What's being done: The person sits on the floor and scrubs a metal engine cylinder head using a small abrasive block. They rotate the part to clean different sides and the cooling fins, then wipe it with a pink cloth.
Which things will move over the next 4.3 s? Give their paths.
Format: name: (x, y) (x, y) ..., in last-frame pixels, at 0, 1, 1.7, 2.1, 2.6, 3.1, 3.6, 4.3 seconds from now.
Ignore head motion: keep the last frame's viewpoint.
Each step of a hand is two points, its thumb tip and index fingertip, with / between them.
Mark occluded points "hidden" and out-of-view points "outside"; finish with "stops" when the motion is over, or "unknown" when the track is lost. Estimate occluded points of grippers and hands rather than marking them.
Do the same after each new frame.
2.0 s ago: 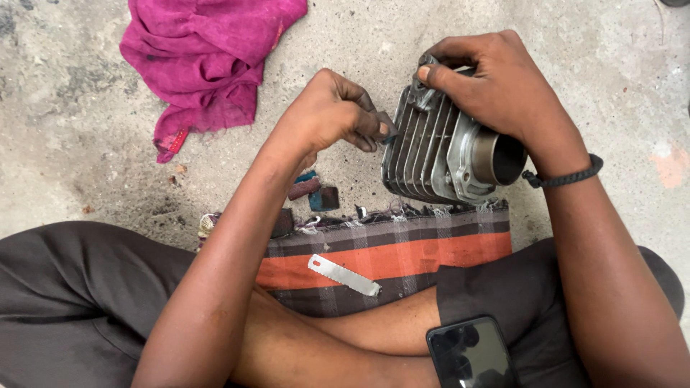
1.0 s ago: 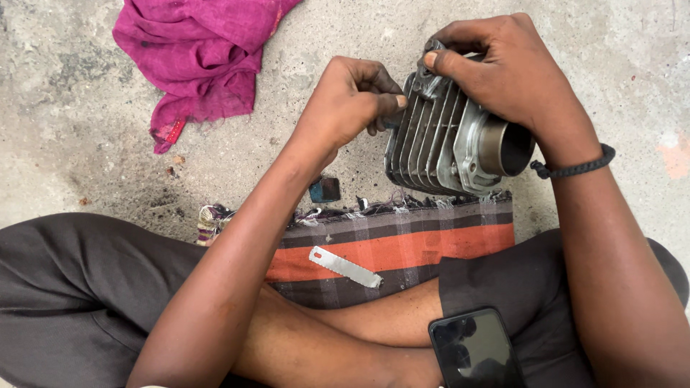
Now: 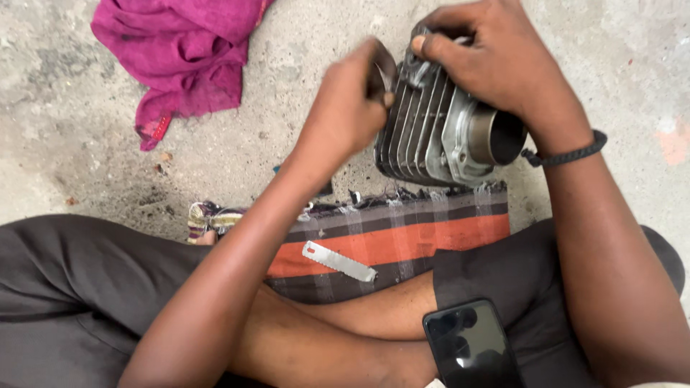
small dark abrasive block: (388, 86) (386, 101) (381, 108) (380, 140) (376, 138) (385, 86) (387, 110) (381, 101)
left hand: (384, 96)/(384, 76) (389, 112)/(364, 130) (382, 113)/(362, 131) (383, 147)/(359, 162) (378, 137)/(368, 153) (388, 85)/(371, 98) (387, 116)/(381, 114) (381, 103)/(373, 107)
right hand: (419, 41)/(427, 29) (416, 50)/(423, 34) (415, 58)/(417, 39) (414, 58)/(417, 36) (417, 58)/(421, 33) (411, 55)/(416, 31) (414, 53)/(419, 30) (410, 59)/(419, 33)

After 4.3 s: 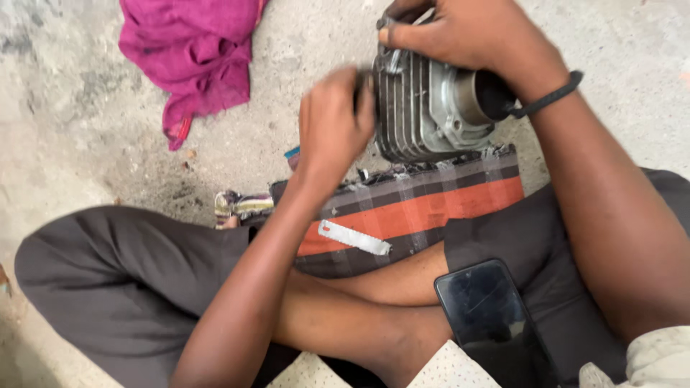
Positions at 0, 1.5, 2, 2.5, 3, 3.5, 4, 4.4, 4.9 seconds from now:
small dark abrasive block: (365, 80) hidden (369, 106) (367, 104) (368, 85) (368, 67) (369, 48) stops
left hand: (365, 81)/(360, 86) (362, 72)/(361, 73) (368, 109)/(365, 111) (365, 107)/(360, 113) (367, 80)/(364, 82) (363, 63)/(359, 71) (365, 52)/(366, 55) (362, 49)/(359, 58) (363, 53)/(368, 61)

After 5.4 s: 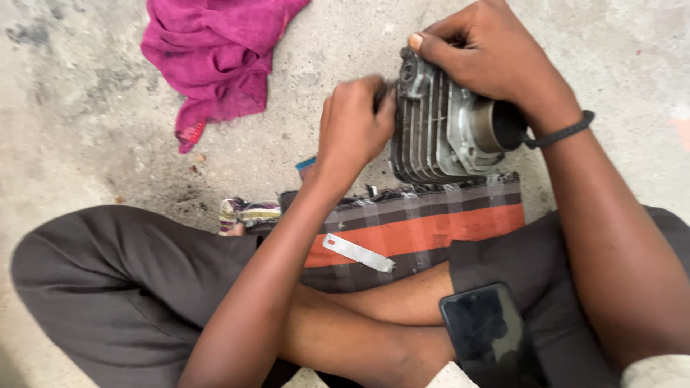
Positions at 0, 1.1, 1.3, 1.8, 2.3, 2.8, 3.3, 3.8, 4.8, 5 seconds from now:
finned metal engine cylinder: (450, 121) (453, 117) (452, 122) (465, 117) (462, 114) (453, 114) (449, 112) (448, 110) (442, 114) (448, 122)
small dark abrasive block: (387, 94) (389, 108) (392, 90) (408, 96) (402, 77) (394, 104) (392, 99) (388, 93) (383, 91) (386, 87)
left hand: (391, 91)/(383, 98) (391, 112)/(382, 118) (392, 90)/(383, 100) (412, 101)/(399, 112) (403, 80)/(389, 99) (397, 111)/(388, 118) (393, 105)/(384, 110) (388, 98)/(381, 106) (387, 96)/(372, 109) (387, 90)/(372, 105)
right hand: (413, 43)/(421, 44) (436, 31)/(439, 42) (416, 62)/(426, 41) (440, 63)/(444, 50) (434, 44)/(439, 42) (454, 7)/(427, 39) (434, 9)/(427, 36) (433, 5)/(423, 37) (419, 14)/(427, 46) (418, 20)/(418, 44)

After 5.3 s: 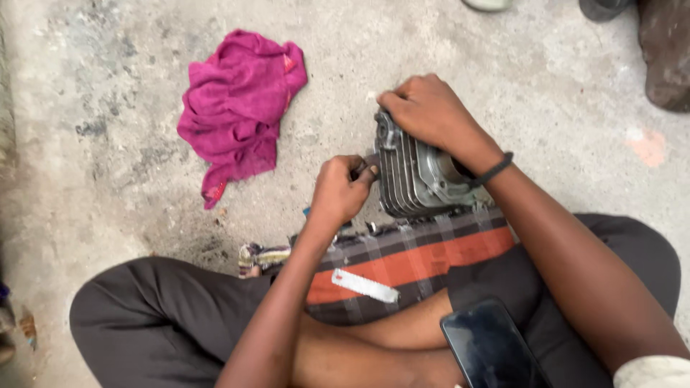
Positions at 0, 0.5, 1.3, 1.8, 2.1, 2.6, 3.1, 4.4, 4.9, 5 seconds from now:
finned metal engine cylinder: (423, 169) (419, 169) (420, 163) (433, 159) (427, 161) (427, 160) (423, 162) stops
small dark abrasive block: (370, 165) (367, 166) (367, 182) (363, 175) (374, 160) (375, 162) (377, 169) (373, 150) (373, 142) (371, 156)
left hand: (373, 168)/(363, 180) (370, 171)/(362, 178) (368, 186)/(367, 183) (363, 172)/(363, 172) (377, 158)/(371, 156) (374, 157)/(372, 151) (374, 172)/(373, 165) (369, 155)/(370, 145) (368, 145)/(370, 139) (372, 161)/(373, 154)
right hand: (381, 93)/(402, 112) (382, 97)/(403, 122) (382, 93)/(405, 112) (402, 88)/(409, 99) (393, 91)/(397, 92) (391, 97)/(394, 97) (384, 101)/(395, 99) (380, 102)/(394, 98) stops

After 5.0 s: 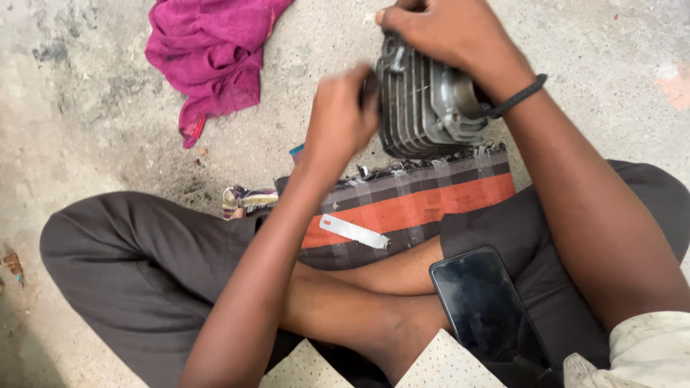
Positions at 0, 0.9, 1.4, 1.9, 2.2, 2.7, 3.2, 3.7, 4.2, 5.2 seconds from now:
small dark abrasive block: (371, 86) (371, 62) (373, 100) (367, 118) (371, 68) (378, 66) (373, 65) (364, 93) (374, 96) (369, 86)
left hand: (371, 92)/(374, 83) (371, 70)/(369, 67) (370, 103)/(369, 98) (363, 125)/(367, 118) (366, 73)/(368, 71) (373, 74)/(378, 68) (368, 67)/(370, 63) (364, 92)/(364, 89) (372, 93)/(370, 93) (367, 90)/(369, 84)
right hand: (382, 19)/(399, 15) (392, 21)/(409, 21) (391, 19)/(408, 24) (397, 17)/(406, 20) (396, 21)/(408, 22) (403, 16)/(408, 14) (402, 28)/(406, 20) (391, 30)/(405, 31) (395, 28)/(403, 25) (384, 17)/(402, 27)

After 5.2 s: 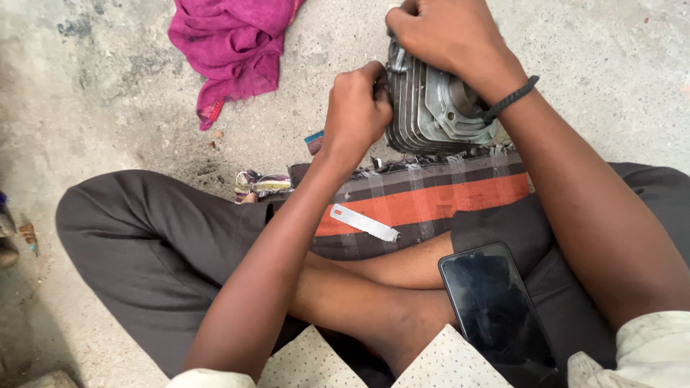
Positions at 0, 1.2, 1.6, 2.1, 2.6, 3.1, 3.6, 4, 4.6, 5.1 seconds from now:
finned metal engine cylinder: (438, 99) (442, 101) (442, 101) (444, 95) (446, 88) (469, 78) (476, 67) (476, 65) (487, 71) (479, 80)
small dark abrasive block: (381, 82) (348, 71) (375, 68) (383, 104) (379, 68) (387, 61) (395, 52) (388, 42) (426, 47) hidden
left hand: (378, 85)/(381, 80) (346, 67)/(344, 63) (371, 62)/(371, 60) (383, 109)/(384, 102) (380, 72)/(380, 69) (417, 51)/(417, 36) (398, 55)/(398, 53) (388, 52)/(381, 42) (424, 52)/(419, 58) (441, 32)/(432, 42)
right hand: (400, 15)/(417, 26) (394, 19)/(400, 18) (393, 24)/(406, 24) (403, 13)/(412, 16) (405, 18)/(416, 14) (444, 3)/outside outside outside outside outside

